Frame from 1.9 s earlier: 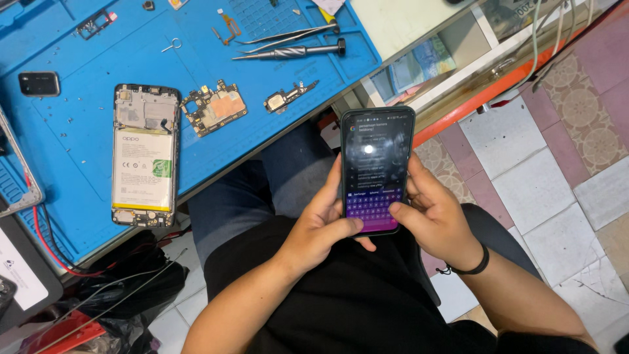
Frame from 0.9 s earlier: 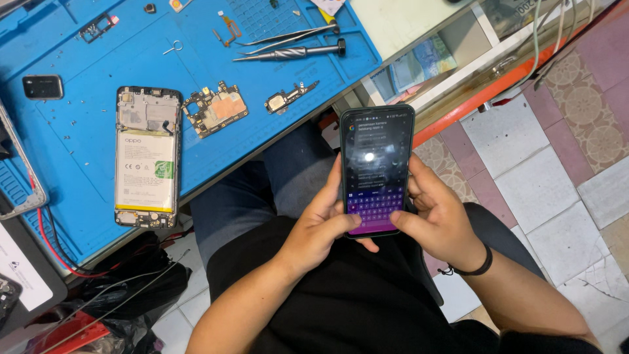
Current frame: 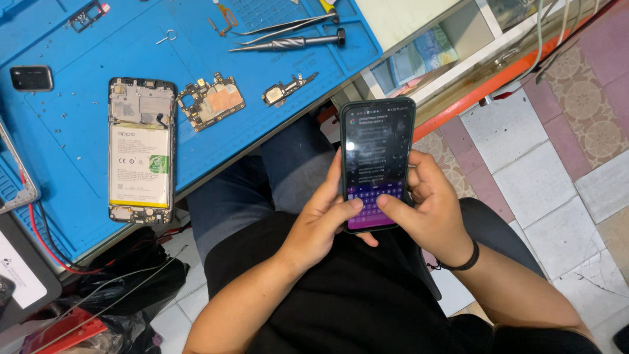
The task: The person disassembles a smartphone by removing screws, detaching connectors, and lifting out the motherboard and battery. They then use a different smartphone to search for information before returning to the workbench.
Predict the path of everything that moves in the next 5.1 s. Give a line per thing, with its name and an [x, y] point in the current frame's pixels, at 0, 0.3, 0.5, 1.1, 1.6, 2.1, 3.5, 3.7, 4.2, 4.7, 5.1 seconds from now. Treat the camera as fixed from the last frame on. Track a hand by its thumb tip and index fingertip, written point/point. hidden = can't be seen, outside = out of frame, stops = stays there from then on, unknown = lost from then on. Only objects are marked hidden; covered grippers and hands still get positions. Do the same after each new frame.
smartphone in dark green case: [376, 164] [370, 165] [370, 167] [371, 169] [376, 171] [380, 175] stops
left hand: [356, 206]/[345, 147] [350, 210]/[339, 145] [350, 212]/[339, 146] [349, 217]/[339, 148] [353, 222]/[344, 151] [356, 225]/[349, 154] stops
right hand: [382, 199]/[389, 154] [390, 221]/[386, 150] [392, 224]/[386, 150] [396, 221]/[388, 157] [399, 211]/[392, 164] [395, 206]/[395, 177] stops

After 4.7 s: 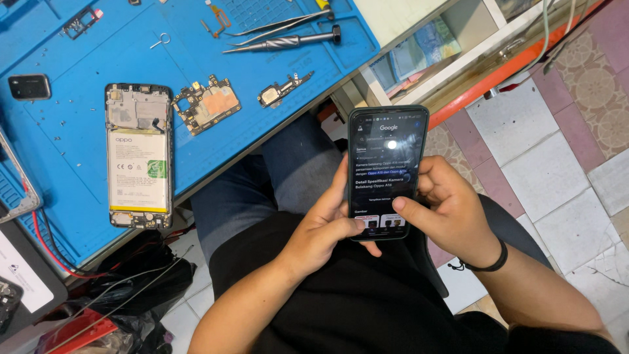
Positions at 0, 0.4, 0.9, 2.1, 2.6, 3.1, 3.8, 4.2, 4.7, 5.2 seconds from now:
left hand: [360, 225]/[353, 151] [361, 226]/[352, 151] [360, 227]/[351, 152] [349, 220]/[349, 150] [343, 217]/[349, 150] stops
right hand: [399, 203]/[401, 175] [400, 202]/[400, 174] [400, 203]/[401, 175] [411, 202]/[399, 169] [407, 203]/[399, 168] [404, 206]/[398, 168] [404, 201]/[399, 170] [406, 196]/[398, 172] [406, 204]/[399, 172] [396, 221]/[396, 153]

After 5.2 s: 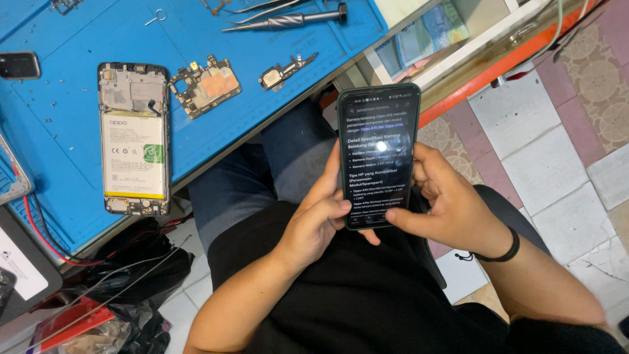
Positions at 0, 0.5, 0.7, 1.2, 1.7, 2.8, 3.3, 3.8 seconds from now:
smartphone in dark green case: [377, 156] [432, 106] [401, 45] outside outside outside outside hidden
opened Oppo phone chassis with battery: [135, 140] [135, 140] [135, 140] [135, 140] [135, 140] [152, 137] [97, 106] [91, 122]
phone motherboard with copper shield: [205, 87] [205, 87] [205, 87] [205, 87] [205, 87] [301, 23] [52, 42] [26, 68]
left hand: [344, 207]/[347, 137] [450, 196]/[432, 102] [377, 148]/[391, 96] [360, 118]/[364, 90] [341, 216]/[349, 191] [224, 157]/[140, 157] [168, 128]/[99, 140] [162, 165]/[65, 179]
right hand: [395, 212]/[397, 143] [441, 162]/[473, 70] [420, 108]/outside outside [60, 260]/[53, 236] [308, 48]/outside [107, 44]/[84, 5] [87, 75]/[65, 29]

